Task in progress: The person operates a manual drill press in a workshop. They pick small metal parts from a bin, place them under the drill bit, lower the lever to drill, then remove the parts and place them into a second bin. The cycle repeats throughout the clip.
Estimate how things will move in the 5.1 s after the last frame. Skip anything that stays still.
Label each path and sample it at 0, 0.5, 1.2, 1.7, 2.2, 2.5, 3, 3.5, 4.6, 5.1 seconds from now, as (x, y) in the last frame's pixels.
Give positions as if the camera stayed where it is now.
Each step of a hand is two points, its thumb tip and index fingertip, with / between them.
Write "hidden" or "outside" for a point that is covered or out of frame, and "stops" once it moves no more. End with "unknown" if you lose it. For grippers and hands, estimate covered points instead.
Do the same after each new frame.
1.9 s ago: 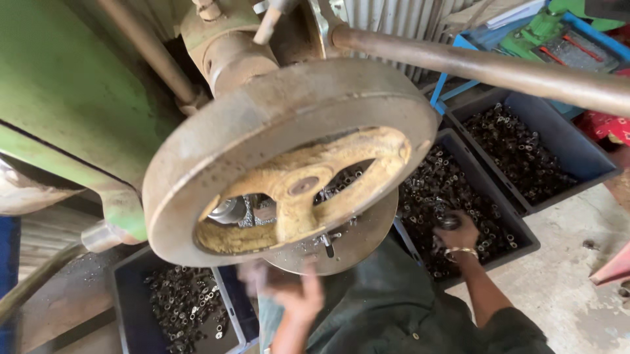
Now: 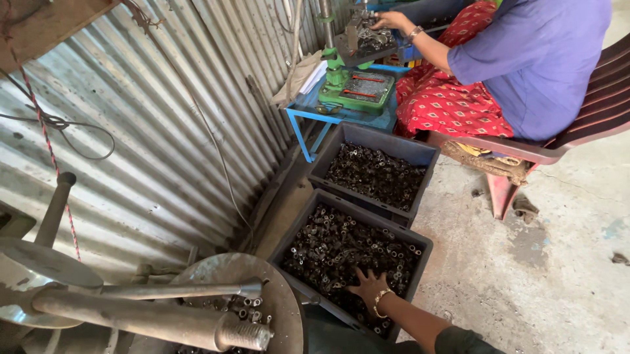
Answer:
right hand: (373, 313)/(346, 289) (380, 327)/(351, 308) (379, 319)/(354, 297) (385, 320)/(356, 303) (386, 312)/(364, 302) (389, 319)/(361, 298) (383, 329)/(363, 301) (353, 266)/(351, 255) (322, 279)/(300, 251) (313, 283)/(286, 257)

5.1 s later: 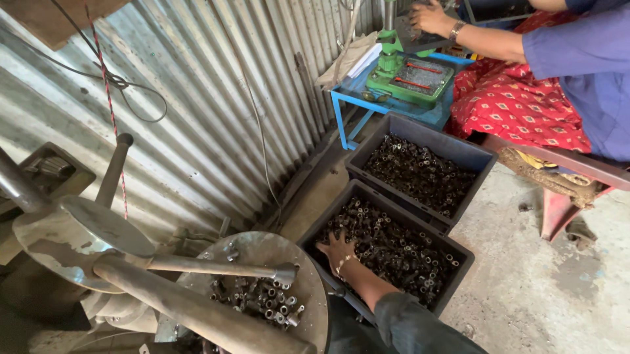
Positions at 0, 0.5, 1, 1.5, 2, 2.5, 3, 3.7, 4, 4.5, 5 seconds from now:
handful of small metal parts: hidden hidden hidden hidden hidden hidden (351, 254) (347, 277) (267, 300) hidden hidden
right hand: (337, 272)/(312, 242) (334, 274)/(312, 243) (338, 275)/(316, 243) (341, 273)/(318, 244) (341, 271)/(320, 242) (344, 268)/(328, 243) (343, 266)/(352, 234) (355, 260)/(345, 253) (266, 302)/(263, 270) (228, 343)/(214, 297) (222, 333)/(211, 299)

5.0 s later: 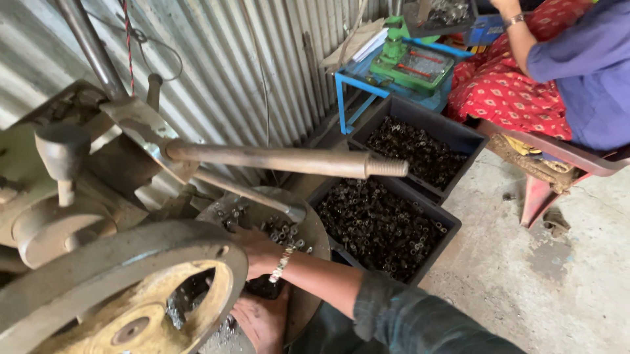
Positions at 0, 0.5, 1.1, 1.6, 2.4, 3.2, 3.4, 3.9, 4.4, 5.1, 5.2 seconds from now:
left hand: (290, 286)/(222, 279) (289, 286)/(225, 270) (279, 298)/(225, 283) (285, 293)/(227, 281) (281, 284)/(226, 286) (283, 291)/(226, 293) (276, 288)/(220, 287) (289, 286)/(228, 274) (288, 286)/(229, 272) (292, 286)/(238, 277) (292, 283)/(247, 280)
right hand: (228, 280)/(218, 251) (236, 276)/(229, 245) (381, 264)/(351, 231) (371, 261)/(344, 235) (369, 258)/(344, 234) (365, 254)/(340, 240) (363, 254)/(340, 239) (370, 259)/(345, 243) (371, 251)/(344, 236) (364, 245)/(346, 235) (362, 246)/(345, 235)

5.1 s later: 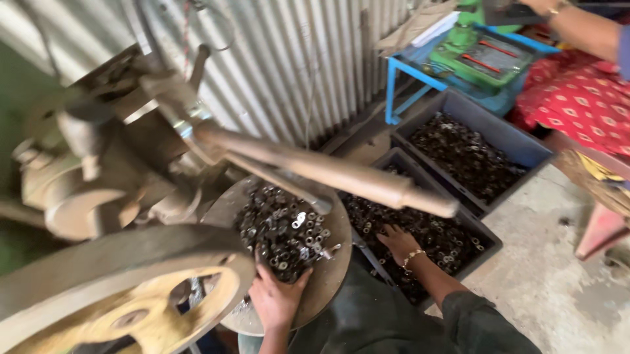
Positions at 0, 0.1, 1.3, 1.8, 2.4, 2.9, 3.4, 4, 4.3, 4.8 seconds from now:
handful of small metal parts: hidden hidden (396, 239) (411, 243) (277, 248) hidden hidden hidden hidden hidden
left hand: (309, 272)/(260, 253) (310, 270)/(267, 257) (310, 267)/(269, 245) (312, 267)/(280, 245) (292, 274)/(260, 258) (302, 271)/(251, 254) stops
right hand: (390, 245)/(373, 230) (388, 245)/(372, 230) (398, 246)/(384, 232) (404, 242)/(405, 228) (269, 270)/(254, 242) (396, 240)/(403, 217) (383, 251)/(396, 236) (385, 251)/(397, 238) (388, 243)/(389, 224) (408, 279)/(393, 243)

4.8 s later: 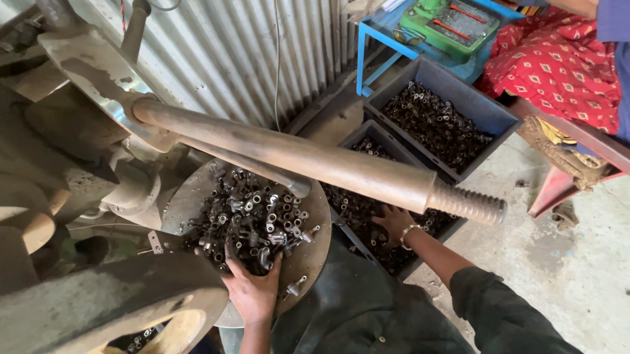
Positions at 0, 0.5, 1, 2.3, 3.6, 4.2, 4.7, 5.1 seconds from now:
handful of small metal parts: hidden hidden hidden hidden (386, 227) (312, 234) hidden hidden
left hand: (281, 254)/(222, 239) (280, 253)/(230, 241) (279, 253)/(238, 245) (279, 251)/(231, 243) (286, 245)/(262, 240) (287, 249)/(265, 235) (289, 246)/(266, 235) (263, 267)/(262, 246)
right hand: (384, 249)/(369, 216) (386, 240)/(367, 220) (383, 236)/(367, 216) (388, 251)/(369, 228) (377, 236)/(382, 209) (295, 253)/(291, 215) (255, 204)/(252, 181) (289, 290)/(293, 237)

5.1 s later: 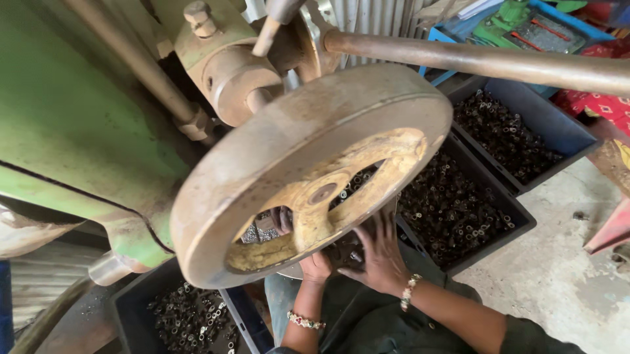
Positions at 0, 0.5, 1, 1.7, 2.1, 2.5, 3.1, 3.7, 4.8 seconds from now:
left hand: (318, 239)/(317, 220) (305, 231)/(284, 222) (315, 227)/(286, 206) (317, 228)/(286, 207) (309, 231)/(276, 222) (312, 230)/(285, 217) (314, 229)/(294, 215) (315, 230)/(308, 218) (333, 232)/(305, 215)
right hand: (342, 263)/(356, 213) (339, 242)/(326, 192) (424, 223)/(439, 179) (446, 232)/(437, 214) (444, 240)/(435, 214) (444, 247)/(435, 217) (443, 245)/(432, 219) (444, 247)/(433, 223) (413, 207)/(415, 178)

